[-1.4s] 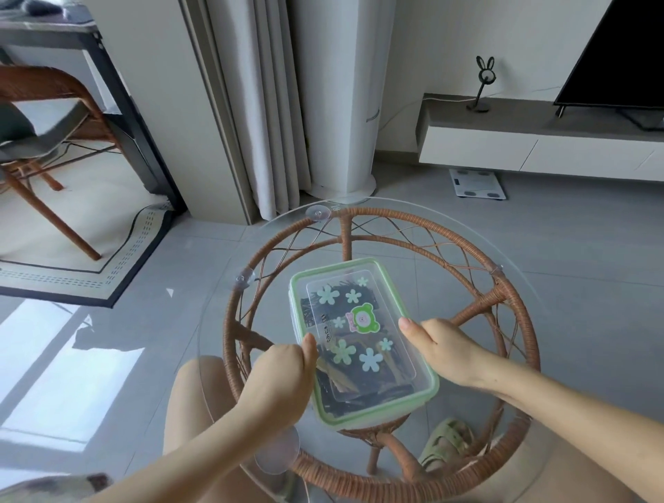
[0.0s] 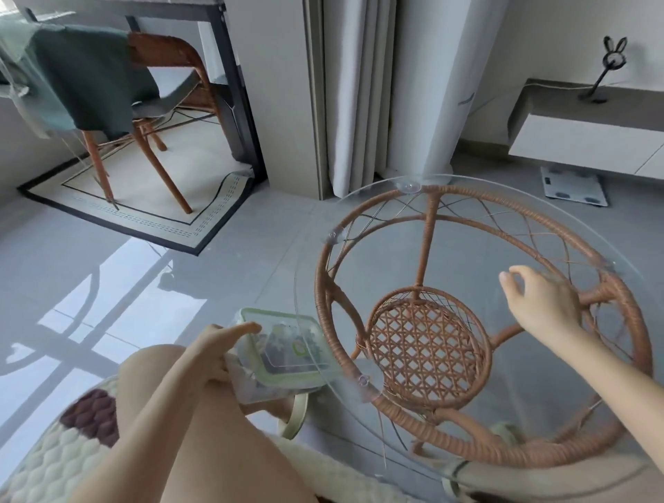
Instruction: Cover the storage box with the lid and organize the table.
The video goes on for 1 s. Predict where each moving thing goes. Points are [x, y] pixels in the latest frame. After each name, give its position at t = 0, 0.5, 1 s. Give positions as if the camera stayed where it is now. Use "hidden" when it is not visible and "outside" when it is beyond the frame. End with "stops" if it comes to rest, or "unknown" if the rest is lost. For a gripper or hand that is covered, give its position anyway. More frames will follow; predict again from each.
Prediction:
clear storage box with green floral lid: [282, 355] [353, 361] [412, 366]

